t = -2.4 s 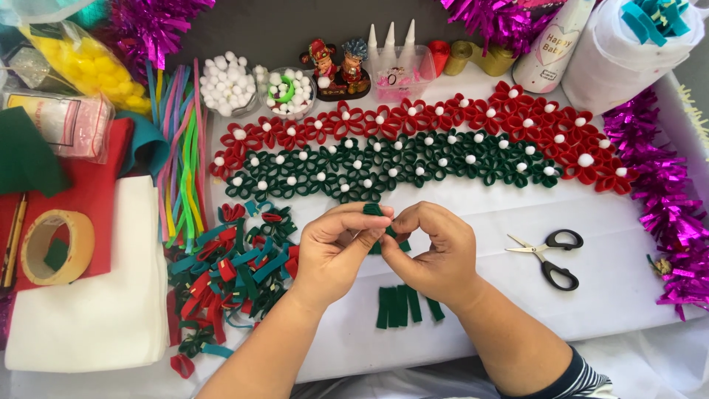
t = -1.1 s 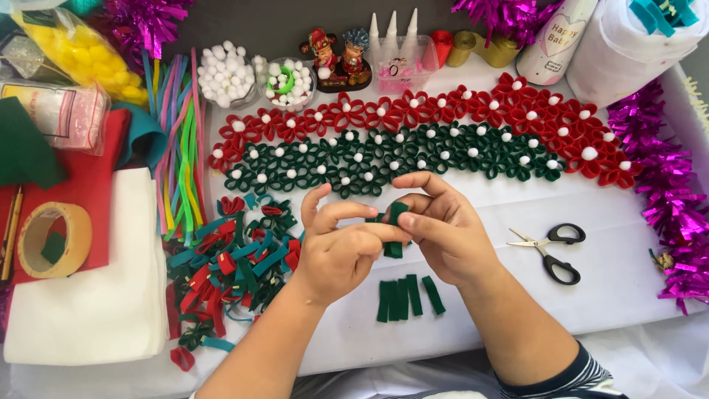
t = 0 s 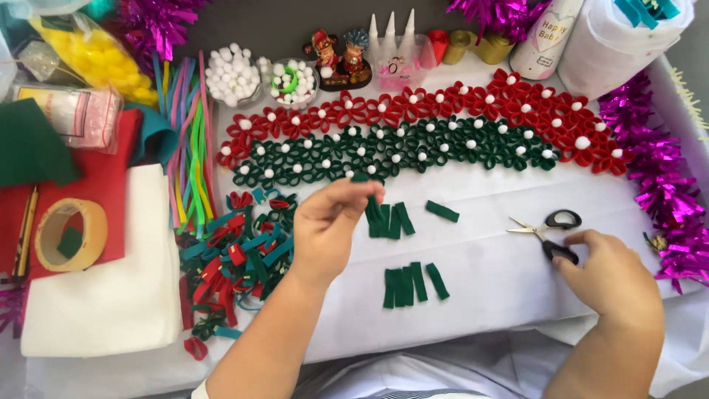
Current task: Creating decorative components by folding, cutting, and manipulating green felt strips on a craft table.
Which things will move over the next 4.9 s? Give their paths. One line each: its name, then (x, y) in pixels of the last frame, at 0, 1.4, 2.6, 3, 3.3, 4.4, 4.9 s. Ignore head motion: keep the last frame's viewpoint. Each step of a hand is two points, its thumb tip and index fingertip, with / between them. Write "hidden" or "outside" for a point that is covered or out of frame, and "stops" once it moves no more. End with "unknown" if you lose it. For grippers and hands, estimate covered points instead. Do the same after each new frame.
black-handled scissors: (548, 233) (439, 235) (403, 241) (397, 247) (406, 249) (406, 246) (407, 260)
stacked green felt strips: (367, 191) (333, 176) (357, 194) (350, 193) (368, 203) (378, 214) (338, 193)
left hand: (364, 198)/(372, 193) (326, 184)/(321, 147) (364, 215)/(354, 179) (358, 213)/(346, 178) (371, 223)/(362, 190) (387, 236)/(380, 214) (341, 211)/(327, 176)
right hand: (560, 261)/(567, 244) (426, 260)/(405, 240) (406, 267)/(388, 273) (391, 276)/(394, 280) (407, 274)/(391, 276) (408, 283)/(403, 281) (428, 293)/(403, 292)

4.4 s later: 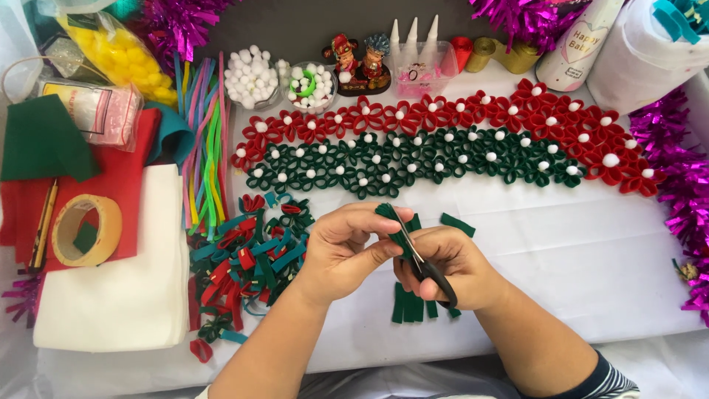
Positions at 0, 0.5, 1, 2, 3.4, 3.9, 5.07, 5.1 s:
black-handled scissors: (422, 264) (423, 279) (455, 263) (408, 278) (415, 277) (417, 278) (424, 275) (424, 275)
stacked green felt strips: (394, 226) (355, 202) (360, 203) (361, 204) (378, 225) (381, 231) (394, 237) (394, 237)
left hand: (402, 248)/(396, 226) (357, 220)/(344, 185) (361, 220)/(350, 183) (360, 220)/(352, 186) (387, 249)/(374, 226) (391, 254)/(379, 233) (408, 263)/(403, 249) (409, 263)/(403, 249)
right hand: (422, 300)/(417, 296) (443, 313)/(416, 307) (460, 310)/(419, 269) (413, 310)/(396, 303) (421, 313)/(413, 300) (424, 315)/(418, 302) (429, 313)/(428, 300) (428, 311)/(428, 300)

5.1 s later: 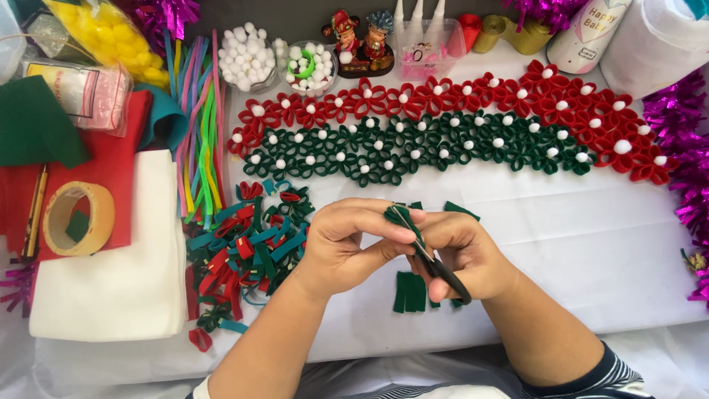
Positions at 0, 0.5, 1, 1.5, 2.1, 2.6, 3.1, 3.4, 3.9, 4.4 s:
black-handled scissors: (433, 262) (490, 223) (471, 212) (462, 220) (498, 227) (486, 230) (516, 236) (513, 240) (442, 254) (415, 268)
stacked green felt strips: (403, 223) (412, 203) (416, 209) (416, 212) (409, 213) (411, 215) (428, 191) (427, 197) (360, 187) (373, 186)
left hand: (418, 250)/(413, 235) (405, 206)/(423, 210) (401, 200)/(413, 218) (397, 201)/(410, 222) (398, 213)/(377, 220) (397, 213)/(377, 214) (419, 222)/(428, 195) (418, 226)/(429, 205) (356, 198)/(343, 163) (366, 200)/(365, 165)
right hand: (437, 301)/(436, 287) (418, 228)/(491, 191) (416, 222)/(465, 186) (414, 214)/(457, 193) (427, 222)/(486, 192) (416, 228)/(476, 197) (437, 210)/(507, 201) (434, 206)/(474, 195) (396, 301)/(391, 212) (415, 310)/(399, 296)

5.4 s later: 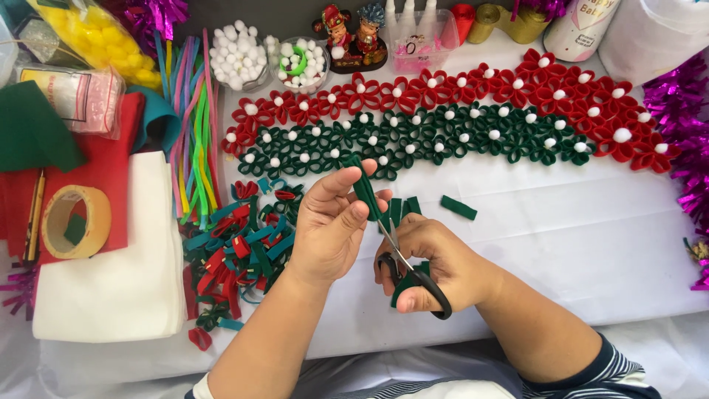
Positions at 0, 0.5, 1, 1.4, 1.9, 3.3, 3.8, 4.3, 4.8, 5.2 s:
black-handled scissors: (405, 268) (410, 265) (412, 261) (406, 263) (405, 271) (416, 269) (426, 265) (416, 271) (411, 265) (411, 265)
stacked green felt strips: (364, 190) (368, 189) (368, 183) (355, 185) (350, 189) (389, 221) (402, 223) (353, 183) stops
left hand: (364, 207)/(356, 173) (365, 200)/(358, 165) (375, 200)/(363, 166) (362, 204)/(350, 174) (357, 211)/(342, 180) (399, 254)/(388, 224) (414, 252)/(408, 226) (355, 199)/(343, 165) (357, 196)/(344, 161) (361, 199)/(347, 165)
right hand: (392, 315)/(391, 291) (400, 302)/(405, 292) (398, 288)/(393, 303) (389, 301)/(405, 306) (402, 315)/(400, 311) (414, 320)/(411, 297) (425, 313)/(420, 294) (412, 314)/(409, 303) (400, 304)/(400, 298) (401, 306)/(399, 300)

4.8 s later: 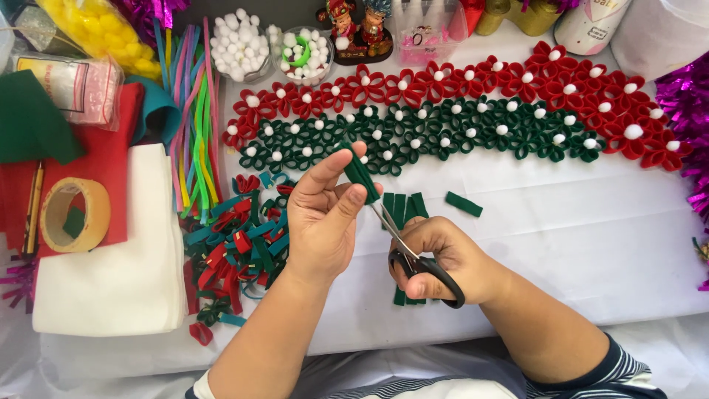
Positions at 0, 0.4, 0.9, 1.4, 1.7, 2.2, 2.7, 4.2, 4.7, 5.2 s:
stacked green felt strips: (358, 173) (360, 175) (365, 175) (362, 177) (360, 180) (359, 179) (359, 177) (384, 195) (389, 201) (388, 202)
left hand: (361, 189)/(348, 153) (364, 192)/(351, 158) (371, 195)/(357, 162) (372, 204)/(355, 164) (371, 210)/(354, 169) (368, 207)/(353, 166) (365, 204)/(352, 161) (393, 222)/(384, 186) (395, 227)/(384, 196) (395, 227)/(383, 205)
right hand: (403, 300)/(403, 294) (404, 303)/(402, 296) (411, 297)/(402, 299) (405, 300)/(410, 298) (405, 307)/(410, 297) (403, 315)/(418, 295) (425, 306)/(417, 298) (413, 301)/(415, 284) (420, 298)/(420, 282) (421, 298)/(422, 280)

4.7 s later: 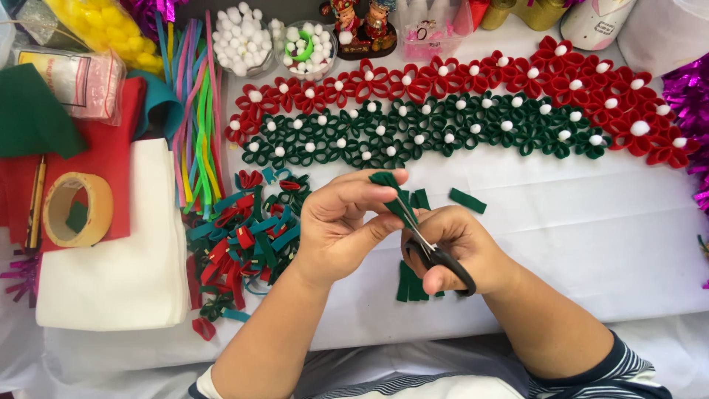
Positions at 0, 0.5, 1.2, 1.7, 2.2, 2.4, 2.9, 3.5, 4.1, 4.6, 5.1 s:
black-handled scissors: (430, 250) (426, 251) (430, 254) (429, 249) (499, 182) (510, 181) (542, 193) (529, 194) (521, 197) (530, 199) (530, 199)
stacked green felt strips: (394, 197) (393, 198) (408, 207) (404, 208) (391, 195) (391, 203) (398, 183) (401, 186) (400, 188) (386, 185) (386, 201)
single green felt strip: (468, 201) (468, 201) (468, 201) (468, 201) (468, 201) (468, 201) (468, 201) (468, 201) (468, 201) (434, 195) (412, 187)
left hand: (400, 224)/(389, 193) (400, 224)/(389, 202) (418, 234)/(415, 219) (418, 233)/(412, 216) (392, 212)/(382, 179) (399, 216)/(395, 192) (401, 195)/(397, 172) (401, 198)/(400, 179) (399, 199)/(400, 180) (384, 197)/(383, 181) (409, 202)/(386, 196)
right hand: (424, 295)/(424, 280) (426, 295)/(427, 278) (438, 300)/(437, 281) (425, 291)/(443, 269) (491, 198)/(504, 175) (512, 200)/(513, 192) (539, 215)/(555, 197) (529, 209)/(539, 199) (524, 211)/(535, 197) (441, 212)/(439, 184) (405, 207)/(417, 169)

